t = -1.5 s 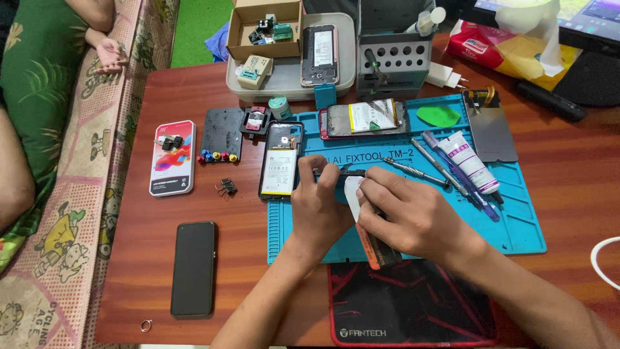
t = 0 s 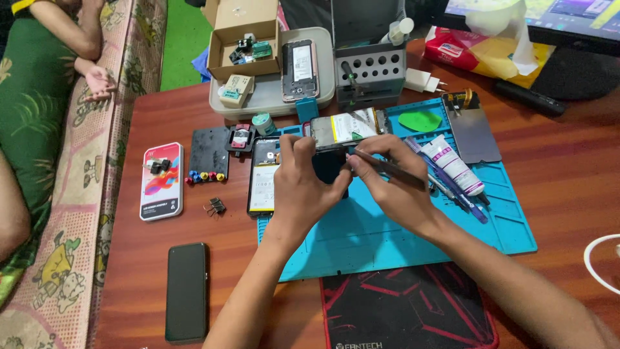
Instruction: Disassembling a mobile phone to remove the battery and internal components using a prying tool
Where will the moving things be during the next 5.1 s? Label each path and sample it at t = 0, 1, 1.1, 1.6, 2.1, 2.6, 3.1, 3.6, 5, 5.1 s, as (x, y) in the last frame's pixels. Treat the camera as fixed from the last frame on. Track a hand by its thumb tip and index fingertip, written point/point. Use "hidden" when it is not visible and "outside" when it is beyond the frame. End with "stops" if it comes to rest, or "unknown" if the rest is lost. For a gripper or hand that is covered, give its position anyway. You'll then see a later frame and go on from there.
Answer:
dark phone with blue back: (329, 161) (335, 169) (335, 169) (334, 169) (332, 170) (331, 174) (332, 172) (333, 173) (329, 168) (329, 169)
flat prying tool with orange and black handle: (387, 169) (371, 205) (370, 204) (370, 205) (367, 205) (366, 208) (366, 208) (369, 208) (376, 200) (375, 200)
left hand: (348, 167)/(315, 149) (344, 174)/(327, 161) (344, 174)/(326, 159) (341, 173)/(327, 158) (341, 172)/(324, 161) (344, 172)/(321, 167) (344, 171)/(323, 167) (345, 171)/(323, 167) (347, 173)/(317, 160) (345, 173)/(320, 162)
right hand: (356, 154)/(360, 154) (351, 186)/(349, 179) (350, 186)/(347, 178) (353, 182)/(350, 180) (350, 181)/(348, 180) (347, 182)/(347, 181) (349, 181)/(348, 180) (351, 183)/(352, 180) (352, 178)/(357, 179) (352, 179)/(358, 180)

